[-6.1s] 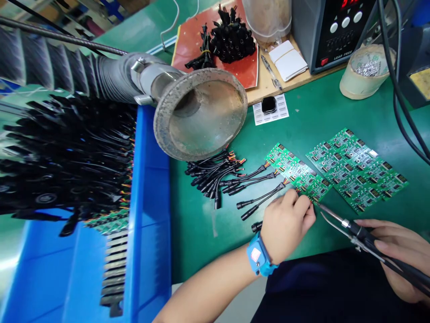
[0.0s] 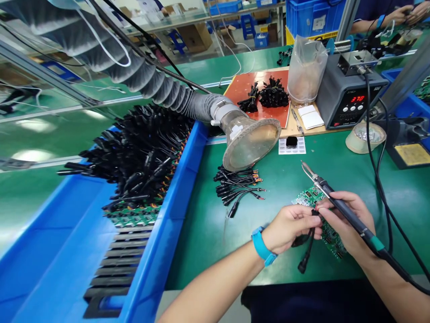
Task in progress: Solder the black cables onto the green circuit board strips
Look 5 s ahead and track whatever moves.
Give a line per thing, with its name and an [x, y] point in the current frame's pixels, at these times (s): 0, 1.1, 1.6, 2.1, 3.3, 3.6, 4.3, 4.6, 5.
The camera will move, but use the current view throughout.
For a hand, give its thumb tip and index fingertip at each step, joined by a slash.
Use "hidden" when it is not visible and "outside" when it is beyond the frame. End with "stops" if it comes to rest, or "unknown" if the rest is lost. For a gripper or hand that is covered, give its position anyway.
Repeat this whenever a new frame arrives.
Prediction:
soldering iron: [346, 212] [340, 237] [342, 255] [339, 255] [342, 259] [340, 258] [338, 256] stops
black two-lead cable: [310, 239] [274, 211] [287, 214] stops
left hand: [324, 222]/[320, 223] [290, 209]/[286, 205] [292, 217]/[291, 217] [292, 216]/[290, 217] [292, 217]/[291, 216] [292, 217]/[291, 215] [292, 218]/[291, 213] [292, 217]/[292, 213] [292, 217]/[293, 209]
right hand: [323, 213]/[331, 197] [333, 237]/[331, 222] [335, 254]/[326, 250] [333, 250]/[326, 246] [335, 255]/[329, 250] [333, 256]/[326, 248] [334, 253]/[326, 249] stops

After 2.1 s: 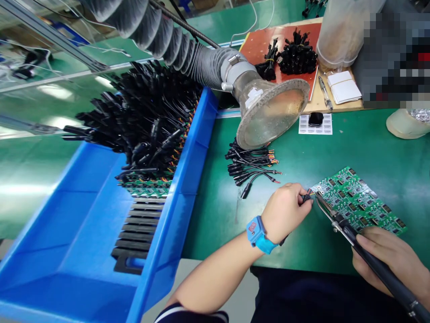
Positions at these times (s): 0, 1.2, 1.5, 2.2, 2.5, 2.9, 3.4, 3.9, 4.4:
soldering iron: [366, 252] [370, 257] [366, 256] [365, 253] [362, 251] [363, 250] [364, 249] [362, 249] [377, 243]
left hand: [310, 203]/[308, 203] [310, 204]/[309, 202] [310, 204]/[309, 202] [310, 205]/[308, 200] [309, 204]/[309, 199] [309, 203]/[310, 196] [308, 202]/[311, 195] [308, 201]/[313, 192] [310, 202]/[313, 195]
right hand: [357, 245]/[350, 241] [359, 251]/[355, 246] [355, 251]/[350, 242] [358, 248]/[351, 245] [356, 244]/[348, 241] [356, 245]/[349, 241] [357, 245]/[349, 242] [353, 244]/[347, 237] [366, 248]/[364, 232]

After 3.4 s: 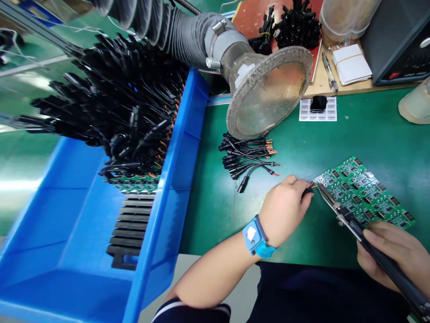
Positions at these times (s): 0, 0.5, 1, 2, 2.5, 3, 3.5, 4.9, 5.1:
soldering iron: [370, 246] [367, 245] [384, 240] [373, 252] [370, 248] [367, 248] [367, 247] [378, 246] [378, 245]
left hand: [309, 196]/[312, 187] [309, 195]/[314, 184] [311, 195]/[315, 188] [313, 189]/[312, 183] [314, 188]/[313, 186] [314, 189]/[312, 186] [314, 187]/[311, 187] [315, 194]/[315, 191] [315, 193]/[315, 192]
right hand: [362, 241]/[354, 239] [357, 239]/[351, 233] [371, 243]/[371, 228] [358, 255]/[354, 239] [358, 251]/[360, 235] [355, 249]/[352, 230] [355, 246]/[351, 228] [367, 247]/[363, 231] [367, 248]/[365, 230]

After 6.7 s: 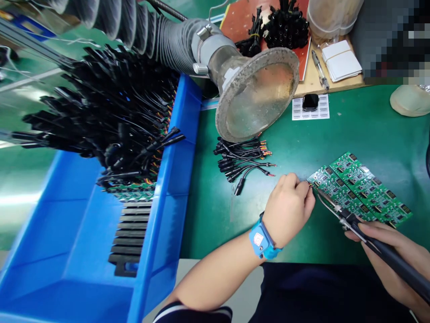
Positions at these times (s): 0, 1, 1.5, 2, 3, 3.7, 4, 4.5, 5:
soldering iron: [370, 240] hidden hidden [382, 235] hidden [382, 217] [359, 220] [388, 218] [388, 214]
black two-lead cable: hidden hidden hidden [253, 167] [326, 219] [340, 231] [313, 231] [327, 226] [332, 230]
left hand: [312, 190]/[309, 191] [312, 191]/[309, 191] [315, 192]/[311, 189] [253, 169]/[259, 164] [333, 201]/[328, 183] [360, 220]/[344, 211] [337, 208]/[342, 217] [354, 210]/[350, 204] [363, 223]/[347, 211]

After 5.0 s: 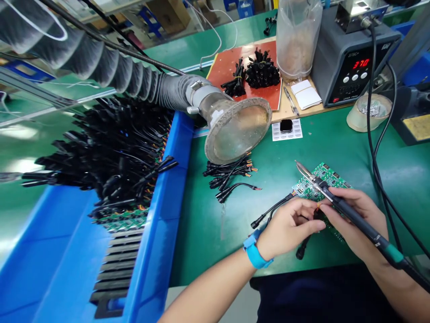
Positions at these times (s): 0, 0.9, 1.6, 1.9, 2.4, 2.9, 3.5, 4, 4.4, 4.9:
soldering iron: [349, 213] [362, 254] [357, 254] [357, 254] [361, 253] [363, 254] [357, 256] [356, 253] stops
black two-lead cable: [308, 233] [295, 214] stops
left hand: [328, 222]/[320, 215] [299, 216]/[302, 209] stops
right hand: [323, 210]/[329, 190] [358, 258]/[352, 249] [353, 254]/[344, 247] [351, 252]/[343, 248] [355, 255]/[349, 248] [355, 255]/[349, 253] [350, 257]/[342, 253] [350, 255]/[341, 253] [349, 255]/[340, 252] [352, 256]/[344, 253]

